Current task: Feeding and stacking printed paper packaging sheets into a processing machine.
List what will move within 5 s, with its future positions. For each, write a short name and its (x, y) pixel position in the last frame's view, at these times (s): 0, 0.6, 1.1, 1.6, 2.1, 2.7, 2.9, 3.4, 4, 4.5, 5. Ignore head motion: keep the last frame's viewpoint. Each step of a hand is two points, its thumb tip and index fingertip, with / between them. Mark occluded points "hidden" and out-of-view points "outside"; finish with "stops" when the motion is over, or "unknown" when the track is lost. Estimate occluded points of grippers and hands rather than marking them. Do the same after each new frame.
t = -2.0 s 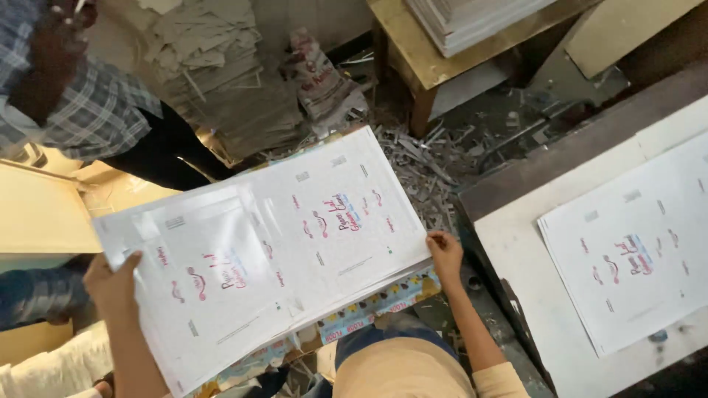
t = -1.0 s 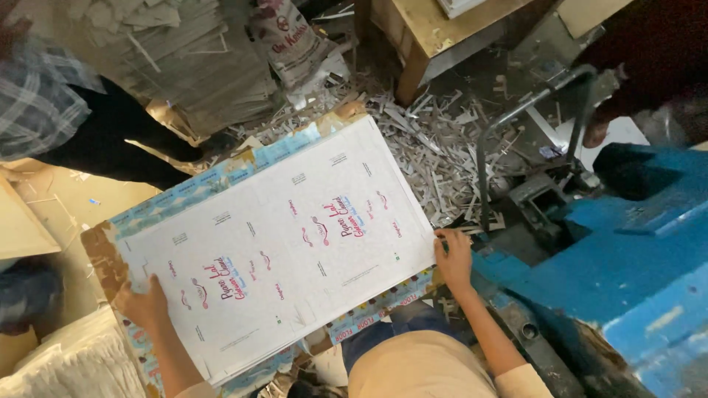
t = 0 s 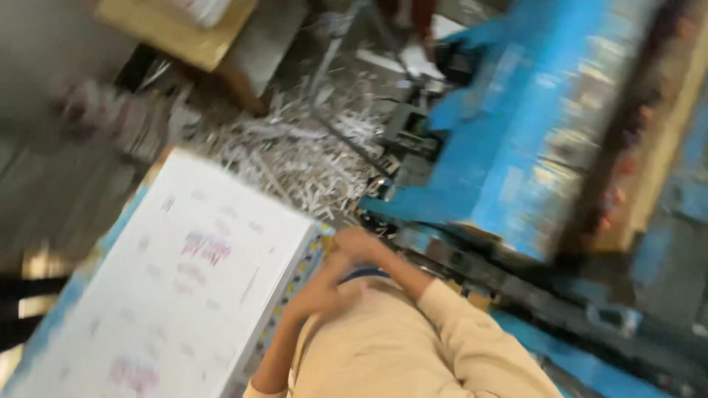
white printed packaging sheet: hidden (461, 68) (220, 253) (163, 317) (170, 313) (167, 304) stops
left hand: (363, 294)/(369, 260) (389, 140)/(385, 140) (35, 340)/(25, 337) outside outside outside outside outside (243, 378)/(244, 379) (250, 388)/(254, 391) (274, 394)/(272, 390)
right hand: (334, 254)/(339, 249) (401, 258)/(400, 253) (377, 221)/(369, 220) (302, 225)/(301, 214) (288, 227)/(288, 215) (281, 231)/(281, 218) (279, 229)/(279, 218) (283, 225)/(284, 214) (293, 217)/(294, 204) (291, 226)/(290, 214) (293, 237)/(297, 228)

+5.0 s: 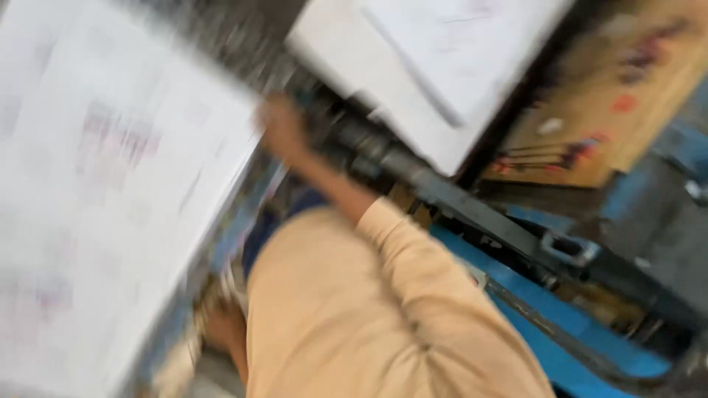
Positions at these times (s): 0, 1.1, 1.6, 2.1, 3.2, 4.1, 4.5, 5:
white printed packaging sheet: (470, 39) (470, 39) (470, 39) (470, 39) (470, 39) (342, 12) (78, 195) (26, 213)
right hand: (260, 116)/(264, 105) (287, 152)/(290, 143) (275, 162)/(280, 156) (275, 161)/(279, 155) (310, 152)/(311, 138) (396, 124)/(373, 125) (308, 103)/(303, 99) (262, 92)/(263, 85)

